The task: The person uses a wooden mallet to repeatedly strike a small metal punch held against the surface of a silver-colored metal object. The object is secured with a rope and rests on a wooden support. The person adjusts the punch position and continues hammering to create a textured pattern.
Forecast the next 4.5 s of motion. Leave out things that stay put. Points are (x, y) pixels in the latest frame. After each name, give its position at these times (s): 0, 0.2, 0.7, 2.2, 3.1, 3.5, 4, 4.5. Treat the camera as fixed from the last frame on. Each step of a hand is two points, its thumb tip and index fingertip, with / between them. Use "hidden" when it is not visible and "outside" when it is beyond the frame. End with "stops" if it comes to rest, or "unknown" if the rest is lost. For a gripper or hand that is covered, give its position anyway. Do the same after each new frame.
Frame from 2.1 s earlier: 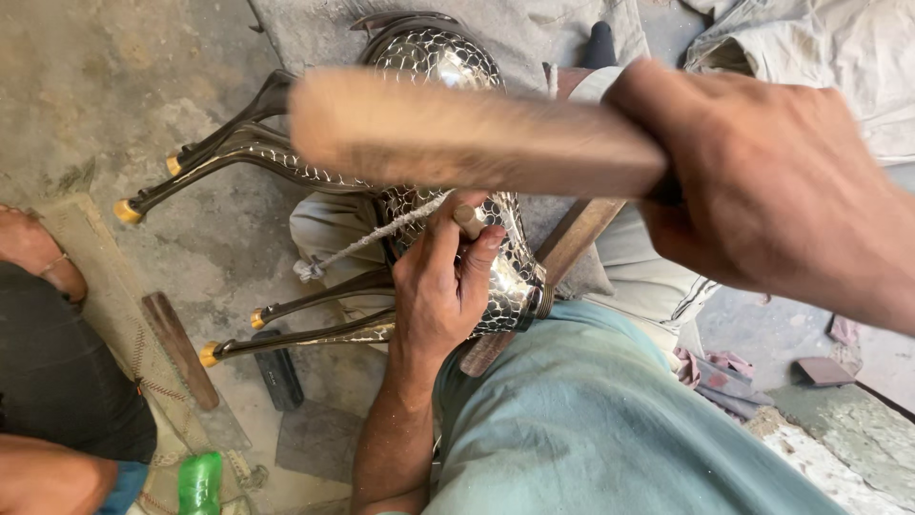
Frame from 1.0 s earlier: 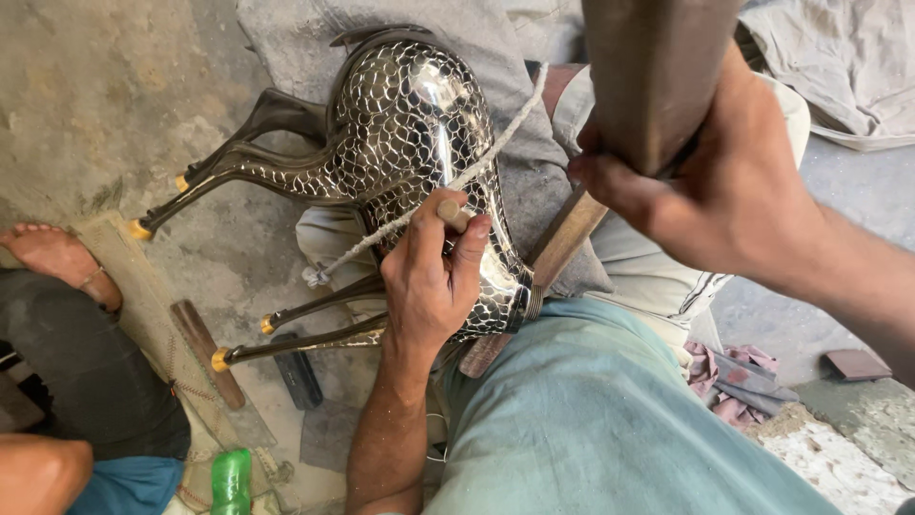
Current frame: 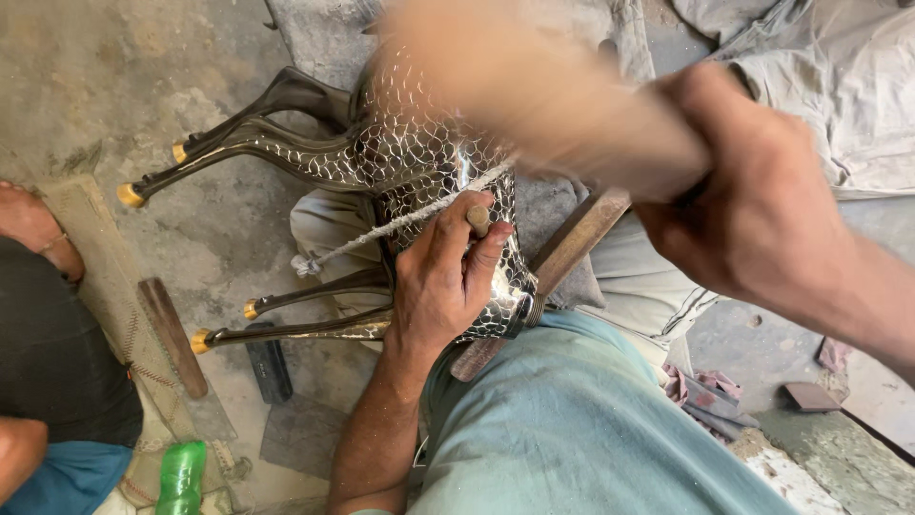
wooden mallet bar: (608, 126) (599, 139) (607, 176) (528, 144) (722, 183) (733, 180) (710, 130) (570, 65)
small metal punch: (478, 223) (478, 220) hidden hidden (319, 348) (370, 317) (436, 227) (424, 230)
left hand: (503, 231)/(486, 201) (500, 230)/(484, 199) (496, 229)/(481, 201) (485, 225)/(479, 203) (347, 348)/(321, 325) (410, 318)/(375, 295) (464, 246)/(429, 211) (457, 247)/(422, 225)
right hand: (661, 176)/(639, 119) (677, 192)/(651, 127) (665, 196)/(653, 133) (615, 164)/(608, 114) (677, 219)/(692, 208) (688, 219)/(706, 207) (669, 202)/(704, 154) (618, 92)/(579, 27)

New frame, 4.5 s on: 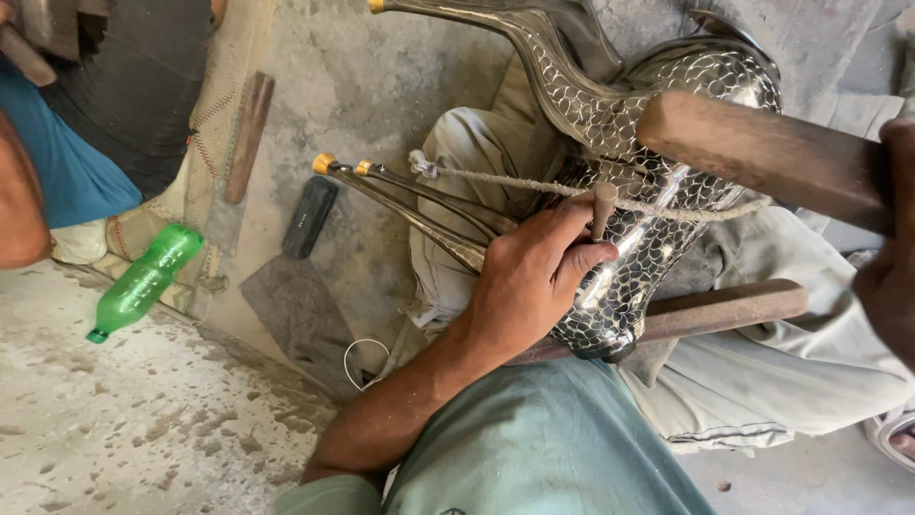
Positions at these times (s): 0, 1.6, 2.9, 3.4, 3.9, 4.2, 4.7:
wooden mallet bar: (829, 172) (764, 140) hidden (759, 226) (762, 240) (873, 192) (821, 248)
small metal punch: (600, 215) (592, 216) (614, 234) (610, 235) (606, 236) (605, 235) (599, 243)
left hand: (615, 251)/(604, 210) (605, 249)/(584, 223) (609, 267)/(618, 222) (600, 264)/(625, 217) (586, 261)/(621, 218) (576, 261)/(623, 216) (575, 259)/(618, 222)
right hand: (851, 225)/(877, 145) (805, 232)/(810, 188) unknown

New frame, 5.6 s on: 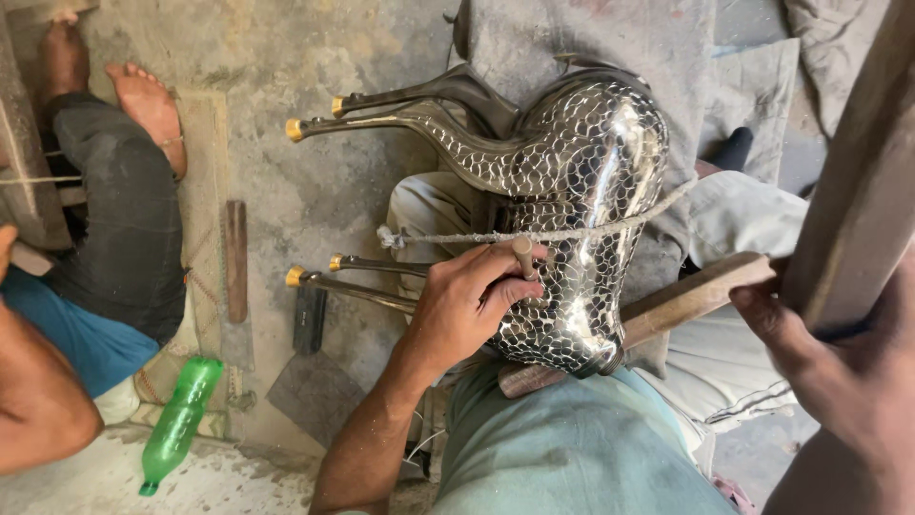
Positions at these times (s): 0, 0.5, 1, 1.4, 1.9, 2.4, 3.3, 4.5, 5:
wooden mallet bar: (865, 200) (650, 228) (613, 236) (602, 257) (623, 261) (612, 243) (622, 255) (659, 144) (592, 176)
small metal punch: (525, 260) (521, 264) (519, 270) (516, 276) (516, 279) (520, 270) (519, 272) (501, 252) (499, 254)
left hand: (535, 285)/(536, 258) (535, 289)/(529, 262) (534, 291)/(524, 267) (530, 291)/(521, 272) (528, 296)/(518, 276) (529, 297)/(527, 275) (523, 295)/(528, 272) (518, 282)/(506, 255) (520, 280)/(506, 255)
right hand: (744, 298)/(797, 269) (695, 255)/(717, 208) (681, 277)/(714, 237) (661, 299)/(699, 263) (683, 283)/(706, 261) (661, 308)/(709, 261) (673, 325)/(711, 288) (651, 244)/(680, 167) (693, 226)/(665, 155)

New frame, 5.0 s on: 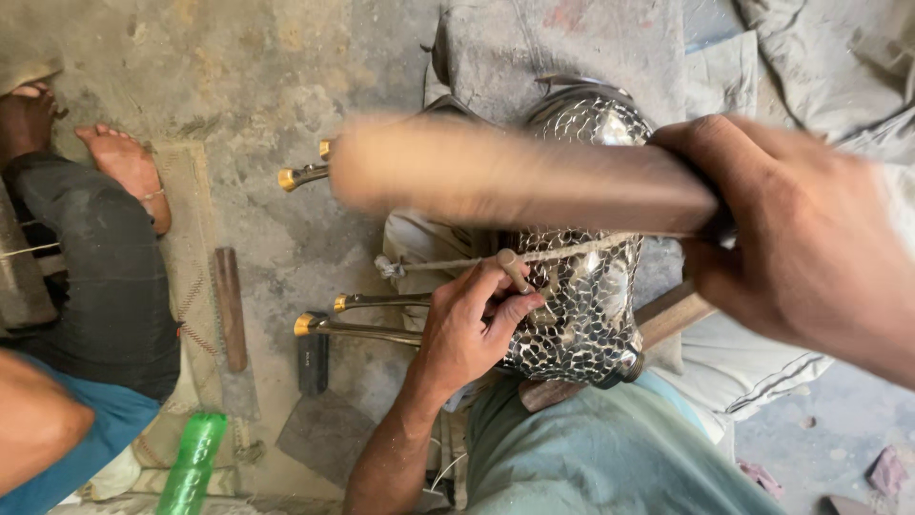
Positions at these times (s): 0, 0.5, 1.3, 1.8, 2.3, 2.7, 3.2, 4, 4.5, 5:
wooden mallet bar: (600, 187) (604, 212) (596, 222) (630, 239) (629, 236) (623, 247) (640, 260) (908, 216) (859, 276) (865, 271)
small metal punch: (515, 273) (515, 281) (516, 285) (527, 296) (526, 291) (526, 291) (524, 290) (412, 308) (448, 339) (495, 314)
left hand: (539, 297)/(522, 274) (536, 301)/(523, 281) (535, 305)/(525, 289) (537, 309)/(526, 289) (535, 312)/(528, 286) (537, 310)/(528, 281) (534, 309)/(524, 285) (450, 317)/(427, 296) (490, 353)/(464, 326) (537, 338)/(509, 306)
right hand: (708, 226)/(671, 159) (698, 237)/(664, 173) (692, 240)/(664, 200) (667, 254)/(654, 210) (676, 260)/(662, 200) (711, 267)/(692, 205) (700, 288)/(692, 226) (799, 303)/(845, 292) (788, 316)/(807, 307) (790, 311)/(811, 303)

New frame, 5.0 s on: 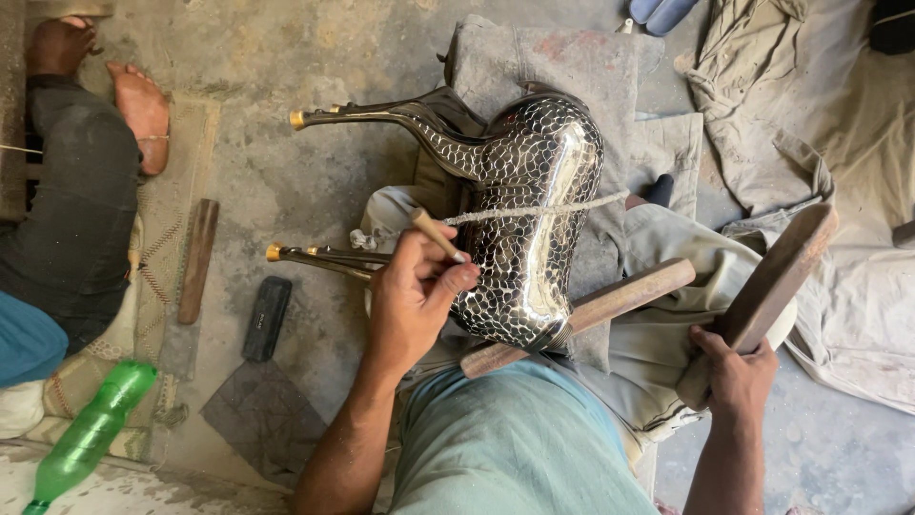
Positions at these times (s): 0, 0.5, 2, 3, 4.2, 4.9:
wooden mallet bar: (761, 300) (821, 188) (589, 185) (605, 209) (610, 205) (615, 205)
small metal punch: (440, 239) (507, 220) hidden hidden hidden hidden
left hand: (472, 266)/(454, 236) (533, 236)/(515, 212) (527, 244)/(513, 233) (522, 250)/(508, 239) (522, 250)/(512, 228) (526, 245)/(515, 231)
right hand: (700, 330)/(719, 328) (742, 260)/(792, 232) (669, 209)/(660, 148) (663, 234)/(658, 169) (655, 223)/(656, 161) (665, 223)/(662, 166)

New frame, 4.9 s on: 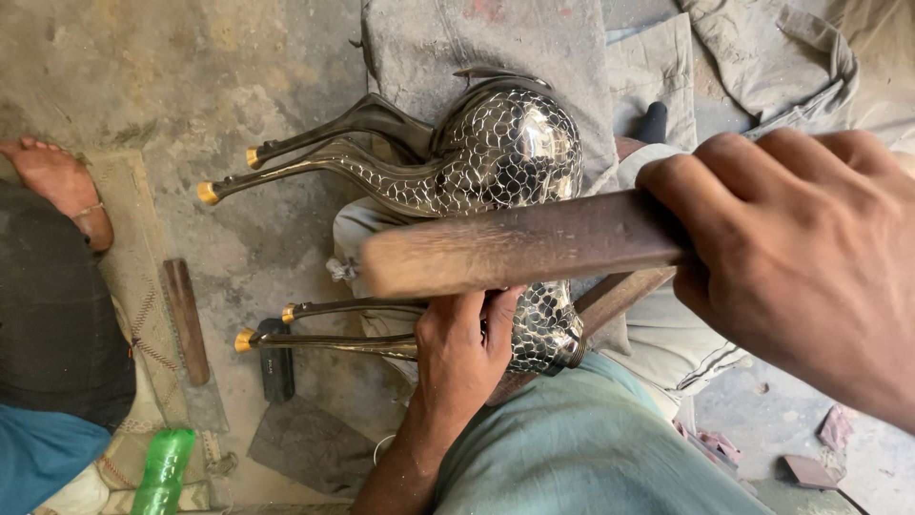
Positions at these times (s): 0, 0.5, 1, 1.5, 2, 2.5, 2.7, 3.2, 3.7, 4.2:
wooden mallet bar: (615, 233) (612, 225) (603, 223) (606, 228) (625, 268) (733, 199) (748, 191) (717, 171) (721, 177) (705, 192)
small metal punch: hidden hidden hidden hidden hidden (502, 245) (549, 254) (543, 247) stops
left hand: (518, 290)/(502, 275) (518, 289)/(497, 279) (516, 290)/(496, 277) (515, 289)/(497, 282) (498, 302)/(486, 292) (527, 277)/(513, 239) (548, 280)/(543, 231) stops
right hand: (681, 245)/(666, 179) (674, 240)/(662, 171) (671, 234)/(655, 164) (671, 240)/(660, 174) (696, 280)/(673, 215) (684, 264)/(734, 225) (700, 258)/(752, 220) (709, 231)/(741, 189) (688, 243)/(719, 186) (692, 261)/(719, 207)

